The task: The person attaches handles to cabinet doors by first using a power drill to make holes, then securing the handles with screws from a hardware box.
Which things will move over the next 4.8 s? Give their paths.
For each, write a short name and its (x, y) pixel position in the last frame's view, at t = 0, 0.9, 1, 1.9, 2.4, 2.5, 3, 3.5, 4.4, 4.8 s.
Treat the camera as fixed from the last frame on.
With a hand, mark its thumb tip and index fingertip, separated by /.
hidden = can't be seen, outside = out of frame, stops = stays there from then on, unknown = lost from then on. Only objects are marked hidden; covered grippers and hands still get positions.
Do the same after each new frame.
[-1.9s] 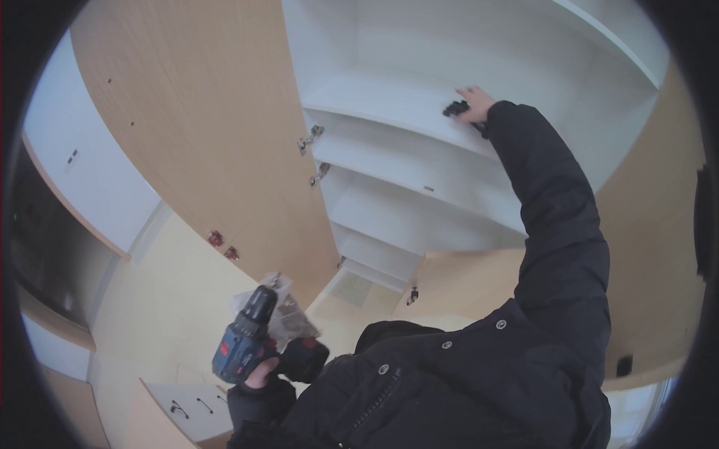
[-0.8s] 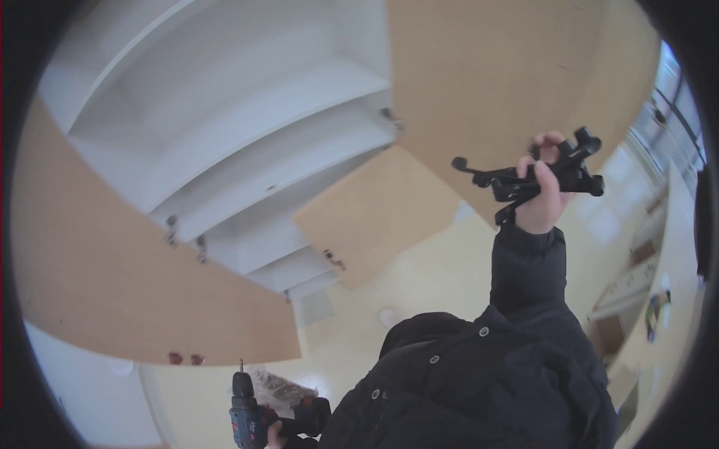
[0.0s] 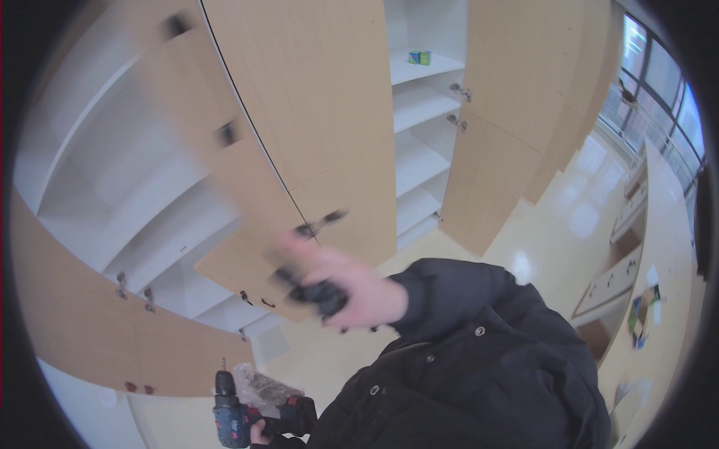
blue and black cordless drill: (238, 418) (301, 310) (318, 279) (369, 263) (382, 249) (388, 257) (431, 300) (457, 323) (491, 329) (524, 370)
clear plastic bag of screws: (263, 388) (325, 285) (339, 257) (373, 240) (386, 226) (391, 233) (427, 272) (441, 294) (466, 304) (502, 348)
bunch of black cabinet handles: (317, 286) (429, 54) (413, 52) (368, 77) (366, 70) stops
tall wooden cabinet door: (208, 123) (228, 102) (228, 102) (228, 102) (228, 102) (228, 102) hidden hidden hidden hidden
tall wooden cabinet door: (315, 90) (315, 90) (315, 90) (315, 90) (355, 78) (366, 78) (278, 133) (238, 156) stops
short wooden cabinet door: (357, 213) (357, 213) (357, 213) (357, 213) (357, 213) (357, 213) (357, 213) (357, 213) (360, 226) (338, 259)
left hand: (348, 415)/(268, 364) (308, 263)/(297, 258) (332, 255)/(319, 251) (388, 256)/(393, 258) (399, 244)/(383, 244) (406, 251)/(389, 250) (445, 285)/(425, 289) (467, 304)/(451, 313) (497, 312)/(485, 319) (526, 352)/(513, 362)
right hand: (318, 313)/(303, 269) (419, 48)/(417, 48) (405, 43)/(403, 44) (348, 77)/(342, 74) (405, 65)/(398, 59) (415, 82)/(408, 72) (443, 169)/(461, 153) (416, 186)/(414, 181) (422, 208)/(409, 192) (403, 283)/(395, 271)

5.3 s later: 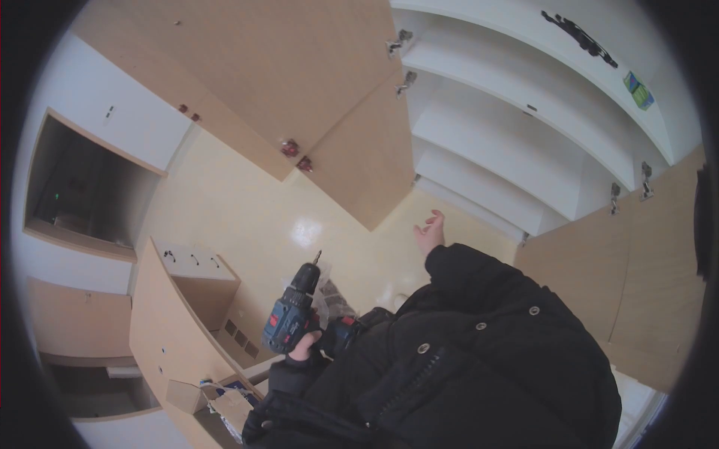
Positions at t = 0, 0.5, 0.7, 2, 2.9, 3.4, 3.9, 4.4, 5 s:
blue and black cordless drill: (297, 318) (441, 211) (510, 171) (430, 82) (391, 72) (374, 73) (433, 56) (503, 3) outside
clear plastic bag of screws: (334, 301) (484, 211) (545, 160) (583, 31) (564, 33) (542, 5) (559, 19) (572, 20) (572, 20)
small green and blue box: (634, 84) (634, 84) (634, 84) (634, 84) (634, 84) (634, 84) (634, 84) (646, 99) (655, 87)
small green and blue box: (643, 98) (643, 98) (643, 98) (643, 98) (643, 98) (643, 98) (643, 98) (651, 114) (661, 108)
left hand: (316, 331)/(312, 314) (457, 229)/(466, 212) (526, 194)/(535, 179) (463, 97)/(441, 44) (424, 87)/(421, 58) (403, 84)/(389, 49) (460, 75)/(459, 53) (548, 30)/(530, 11) outside
right hand: (412, 223)/(428, 210) (528, 196)/(536, 181) (547, 181)/(548, 132) (618, 25)/(620, 35) (549, 11)/(562, 7) outside (584, 49)/(586, 32) (641, 95)/(645, 94) (654, 90)/(661, 80)

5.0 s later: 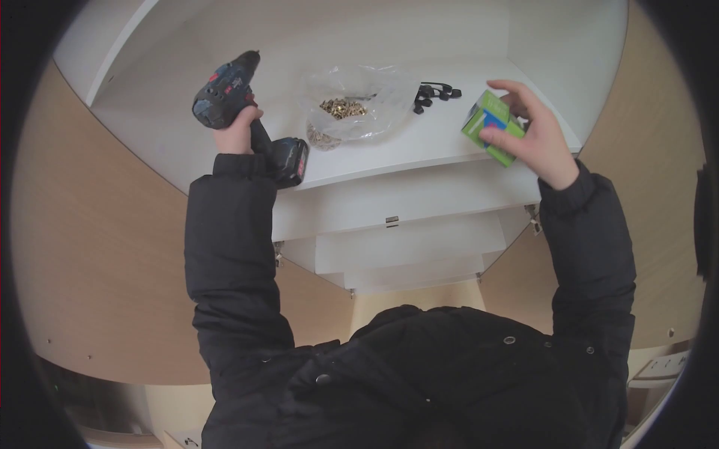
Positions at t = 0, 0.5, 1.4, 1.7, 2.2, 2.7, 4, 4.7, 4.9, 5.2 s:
small green and blue box: (485, 118) (419, 207) (378, 250) (407, 235) (405, 225) (414, 230) (423, 240) (424, 248) (432, 243) (440, 243)
small green and blue box: (506, 144) (455, 210) (482, 104) stops
left hand: (256, 106)/(251, 98) (353, 207)/(281, 154) (385, 280)/(359, 228) (400, 255)/(388, 214) (412, 241)/(396, 211) (417, 252)/(402, 211) (402, 237)/(396, 222) (408, 257)/(416, 230) (418, 269)/(432, 235) (426, 270)/(441, 236)
right hand: (486, 123)/(491, 87) (418, 244)/(441, 157) (416, 250)/(408, 181) (408, 255)/(415, 217) (416, 247)/(416, 212) (417, 250)/(416, 215) (420, 259)/(426, 228) (420, 263)/(427, 225) (426, 261)/(434, 218) (443, 235)/(442, 216)

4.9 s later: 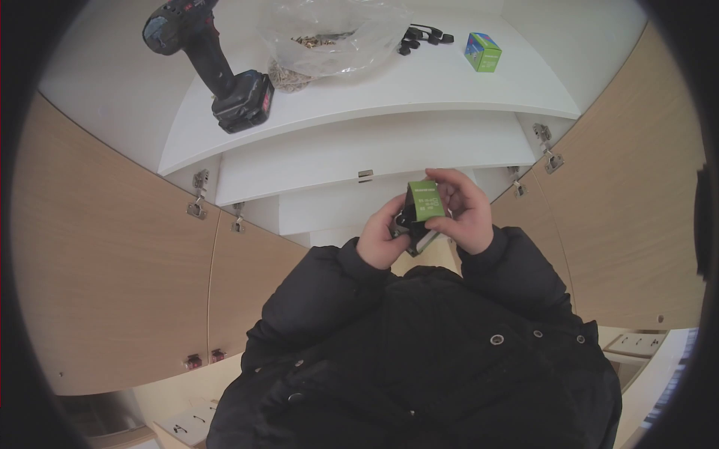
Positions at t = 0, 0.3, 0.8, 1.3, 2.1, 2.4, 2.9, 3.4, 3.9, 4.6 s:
small green and blue box: (426, 204) (431, 204) (433, 197) (456, 153) (448, 119) stops
small green and blue box: (483, 52) (483, 52) (483, 52) (483, 52) (488, 54) (436, 186) (437, 210) (429, 207) (420, 200) (414, 204)
black drawer lock with keys: (404, 226) (416, 216) (408, 224) (395, 222) (407, 229) (404, 231) (409, 228) (399, 225) (396, 225) (403, 240)
left hand: (401, 234)/(418, 194) (411, 234)/(427, 195) (410, 199)/(425, 202) (398, 198)/(402, 206) (412, 202)/(415, 214) (415, 206)/(426, 187) (433, 231)/(428, 198) (422, 229)/(417, 193) (423, 228)/(408, 194) (415, 209)/(423, 204)
right hand: (416, 225)/(425, 173) (434, 194)/(431, 171) (423, 184)/(418, 165) (482, 167)/(480, 137) (477, 66)/(477, 33) (436, 200)/(436, 154) (450, 224)/(439, 186) (447, 225)/(442, 184) (446, 200)/(440, 199) (458, 183)/(459, 194)

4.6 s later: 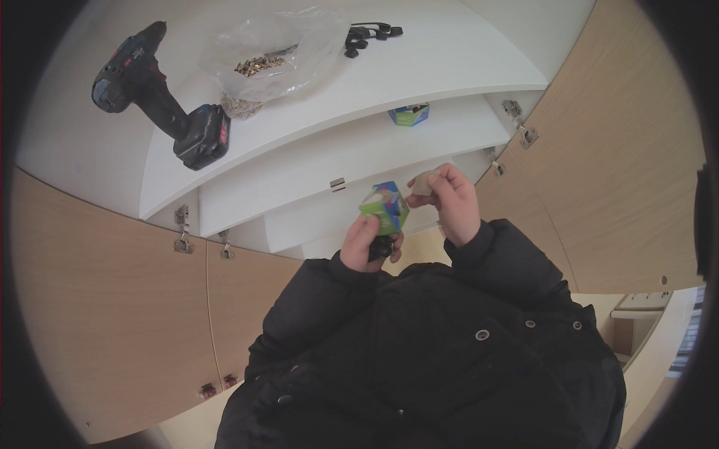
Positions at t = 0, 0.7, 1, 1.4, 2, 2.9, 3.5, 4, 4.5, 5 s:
small green and blue box: (384, 209) (368, 214) (362, 217) (370, 213) (381, 211) (391, 218) (387, 218) (402, 226) stops
black drawer lock with keys: (380, 247) (366, 254) (363, 258) (368, 252) (359, 238) (363, 241) (364, 244) (366, 248) (366, 247) (373, 257)
left hand: (385, 214)/(395, 206) (351, 219)/(380, 219) (346, 222)/(373, 217) (345, 211)/(390, 220) (387, 233)/(369, 212) (380, 232)/(376, 208) (392, 242)/(373, 211) (398, 249)/(377, 213) (381, 237)/(375, 220) (383, 231)/(380, 231)
right hand: (426, 180)/(429, 191) (431, 102)/(431, 105) (407, 106)/(418, 101) (377, 236)/(363, 189) (391, 219)/(393, 191) (403, 249)/(397, 210) (398, 242)/(399, 227) (401, 249)/(391, 205) (406, 253)/(396, 205) (405, 251)/(394, 210)

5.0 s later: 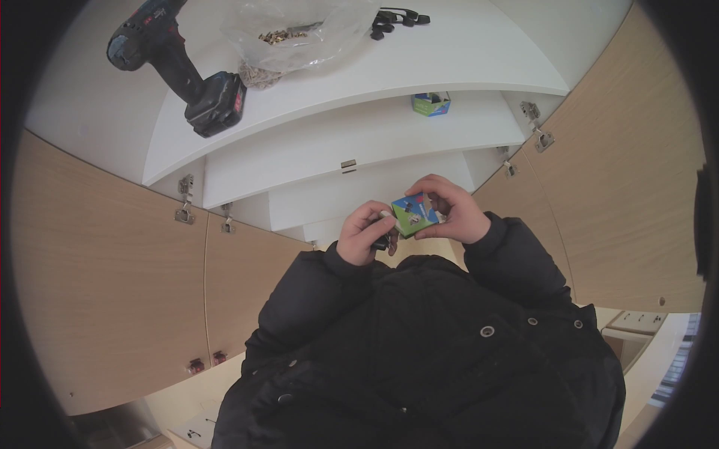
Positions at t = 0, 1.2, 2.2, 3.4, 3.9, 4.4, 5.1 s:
small green and blue box: (415, 214) (398, 215) (409, 183) (378, 108) stops
black drawer lock with keys: (380, 241) hidden (388, 227) (368, 220) (375, 219) (387, 221) (379, 224)
black drawer lock with keys: hidden hidden (394, 209) (370, 200) (393, 181) (417, 168) (464, 97)
left hand: (392, 216)/(389, 216) (396, 196)/(411, 201) (392, 199)/(403, 199) (370, 200)/(385, 190) (376, 200)/(382, 200) (382, 197)/(395, 201) (365, 209)/(391, 194)
right hand: (413, 238)/(406, 196) (393, 234)/(370, 196) (412, 169)/(396, 152) (398, 123)/(403, 98) (391, 176)/(385, 175) (408, 174)/(413, 172) (459, 95)/(468, 92)

